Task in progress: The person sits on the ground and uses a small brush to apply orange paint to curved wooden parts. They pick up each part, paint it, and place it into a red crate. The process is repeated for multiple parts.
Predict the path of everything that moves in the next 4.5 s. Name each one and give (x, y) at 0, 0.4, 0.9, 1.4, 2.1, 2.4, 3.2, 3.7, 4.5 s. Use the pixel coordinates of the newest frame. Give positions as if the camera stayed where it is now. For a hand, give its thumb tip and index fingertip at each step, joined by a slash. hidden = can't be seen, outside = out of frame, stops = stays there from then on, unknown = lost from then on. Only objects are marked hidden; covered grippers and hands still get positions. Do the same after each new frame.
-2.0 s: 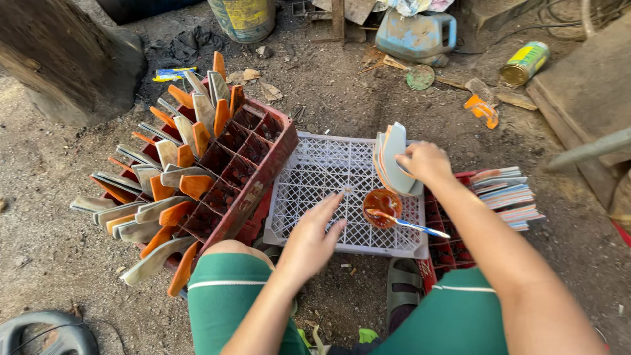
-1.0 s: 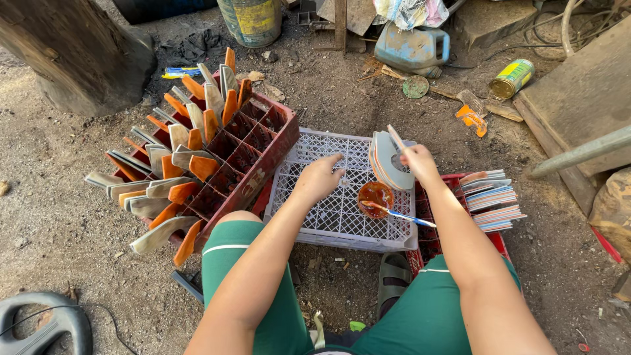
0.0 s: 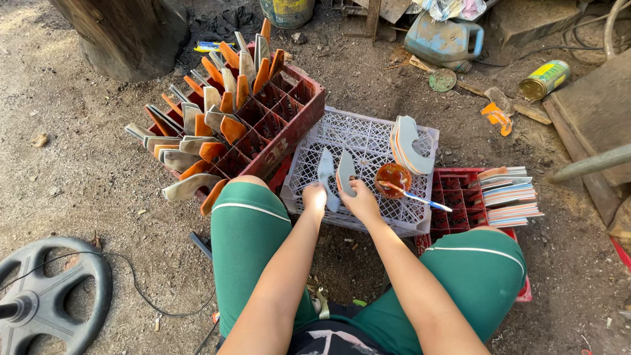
grey curved part: (326, 177) (335, 147) (349, 156) (364, 160) (360, 162) (351, 159) (414, 189) (413, 192) (387, 167)
orange curved part: (346, 174) (355, 206) stops
blue and white toothbrush: (416, 197) (416, 197) (416, 197) (416, 197) (416, 197) (416, 197) hidden hidden (404, 192)
left hand: (322, 183)/(324, 184) (329, 154)/(328, 148) (344, 166)/(336, 154) (296, 138)/(300, 140) (320, 135)/(332, 137) (356, 162)/(361, 156) (380, 219)/(392, 191) (390, 223)/(394, 195) (375, 199)/(368, 183)
right hand: (340, 191)/(350, 182) (354, 179)/(359, 162) (373, 176)/(360, 166) (364, 189)/(364, 180) (352, 195)/(366, 174) (357, 202)/(366, 178) (443, 157)/(425, 166) (440, 157)/(425, 173) (403, 202)/(413, 196)

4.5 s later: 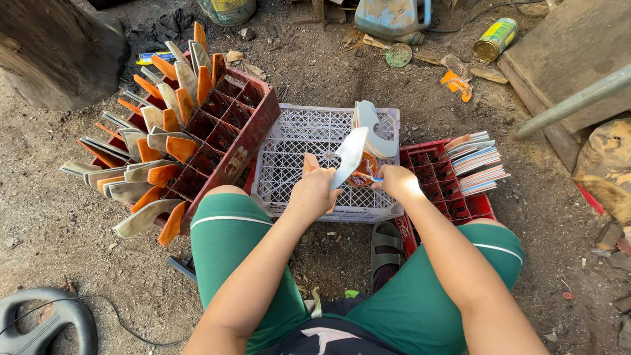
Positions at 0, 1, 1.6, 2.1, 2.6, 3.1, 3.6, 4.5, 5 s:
grey curved part: (347, 158) (344, 163) (338, 157) (337, 149) (336, 146) (336, 145) (338, 148) (345, 152) (346, 151)
blue and white toothbrush: (373, 177) (374, 176) (396, 158) (391, 166) (386, 176) (408, 156) (387, 162) (380, 157) (364, 173)
left hand: (341, 192)/(332, 177) (336, 194)/(327, 184) (322, 188)/(318, 173) (320, 180)/(320, 158) (325, 179)/(319, 161) (325, 180)/(322, 157) (326, 180)/(322, 158) (320, 179)/(327, 157) (320, 182)/(326, 164)
right hand: (373, 188)/(383, 179) (384, 185)/(384, 174) (403, 170)/(407, 159) (399, 180)/(401, 170) (394, 186)/(395, 177) (411, 171)/(417, 159) (400, 173)/(393, 172) (380, 173)/(382, 166) (376, 179)/(378, 172)

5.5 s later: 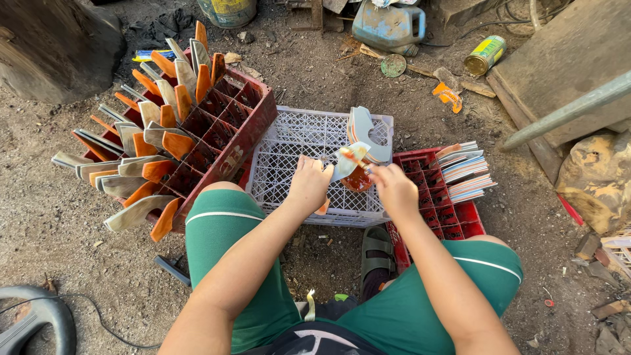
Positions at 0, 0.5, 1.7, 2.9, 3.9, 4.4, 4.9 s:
grey curved part: (347, 161) (344, 157) (339, 154) (347, 162) (345, 162) (334, 155) (341, 161)
blue and white toothbrush: (365, 166) (369, 166) (355, 183) (372, 163) (369, 172) (388, 153) (373, 162)
left hand: (320, 187)/(327, 171) (317, 182)/(325, 165) (316, 179)/(317, 169) (318, 183)/(325, 171) (317, 184)/(322, 173) (329, 160)/(342, 156) (325, 165)/(344, 167)
right hand: (369, 178)/(370, 172) (375, 175)/(375, 169) (364, 189)/(365, 181) (376, 174)/(378, 168) (377, 182)/(380, 175) (393, 168)/(390, 162) (377, 173)/(380, 165)

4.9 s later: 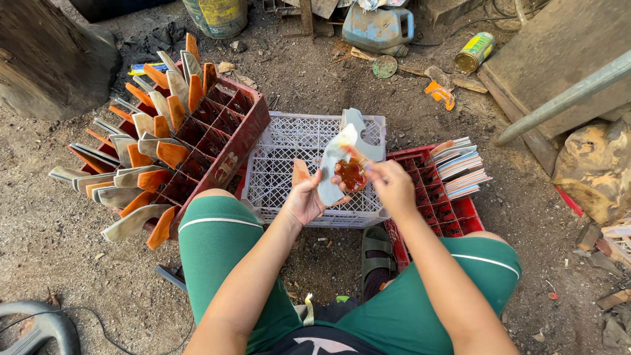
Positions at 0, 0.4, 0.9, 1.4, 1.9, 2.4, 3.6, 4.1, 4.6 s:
grey curved part: (332, 164) (331, 165) (333, 166) (329, 167) (321, 163) (330, 163) (328, 167) (328, 166) (318, 157)
blue and white toothbrush: (364, 163) (355, 170) (373, 157) (378, 153) (358, 169) (382, 151) (354, 166) (352, 171) (363, 167)
left hand: (317, 168)/(336, 169) (314, 168)/(334, 168) (317, 172)/(339, 172) (311, 170)/(335, 170) (304, 166)/(328, 165) (311, 170)/(334, 169) (315, 170)/(329, 171) (315, 168)/(331, 169) (300, 161)/(324, 160)
right hand: (369, 174)/(371, 165) (368, 175)/(370, 166) (374, 170)/(377, 162) (381, 164)/(384, 155) (372, 174)/(373, 166) (388, 166)/(386, 159) (366, 174)/(364, 166) stops

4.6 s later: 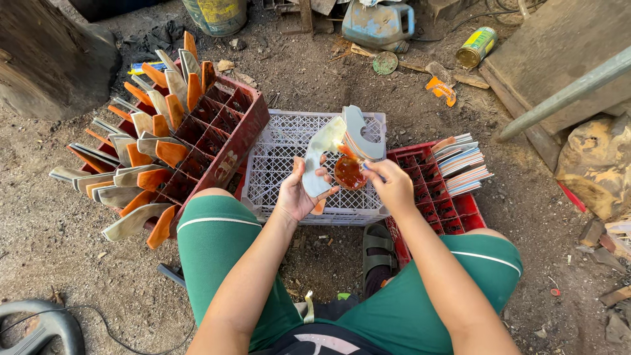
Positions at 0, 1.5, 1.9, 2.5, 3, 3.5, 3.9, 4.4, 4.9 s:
grey curved part: (317, 155) (326, 153) (327, 153) (335, 168) (336, 175) (338, 171) (329, 157) (351, 155) (356, 182)
blue and white toothbrush: (363, 165) (375, 163) (370, 163) (356, 177) (369, 168) (370, 163) (369, 167) (397, 152) (387, 150)
left hand: (299, 159)/(323, 158) (327, 175)/(341, 160) (330, 176)/(341, 164) (320, 175)/(338, 179) (325, 184)/(339, 188) (327, 185)/(340, 189) (334, 181)/(342, 166) (334, 184)/(338, 145) (325, 194)/(338, 177)
right hand: (366, 173)/(368, 164) (352, 180)/(354, 185) (356, 178)/(352, 183) (369, 182)/(367, 171) (376, 172)/(375, 166) (382, 168)/(381, 161) (360, 177)/(356, 185) (377, 169)/(375, 171) (379, 163)/(376, 177)

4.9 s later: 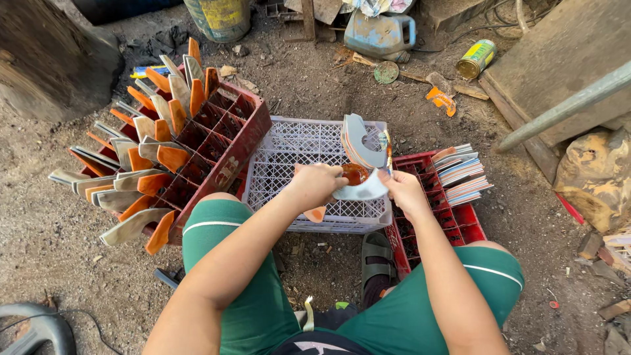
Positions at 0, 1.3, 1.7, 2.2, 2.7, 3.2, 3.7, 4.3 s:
grey curved part: (359, 189) (346, 161) (348, 163) (337, 157) (350, 164) (337, 160) (345, 165) (345, 161)
blue and white toothbrush: (389, 158) (358, 189) (370, 177) (375, 172) (387, 169) (375, 175) (370, 169) (385, 168)
left hand: (327, 200)/(340, 184) (321, 177)/(324, 172) (319, 179)/(324, 173) (313, 176)/(315, 170) (320, 179)/(323, 177) (311, 178)/(313, 174) (315, 179)/(321, 173) (313, 179)/(318, 173)
right hand: (381, 171)/(378, 184) (368, 194)/(367, 184) (376, 186)/(376, 179) (383, 188)/(379, 181) (392, 177)/(395, 172) (382, 184)/(385, 178) (374, 181)/(376, 173) (385, 178)/(388, 170)

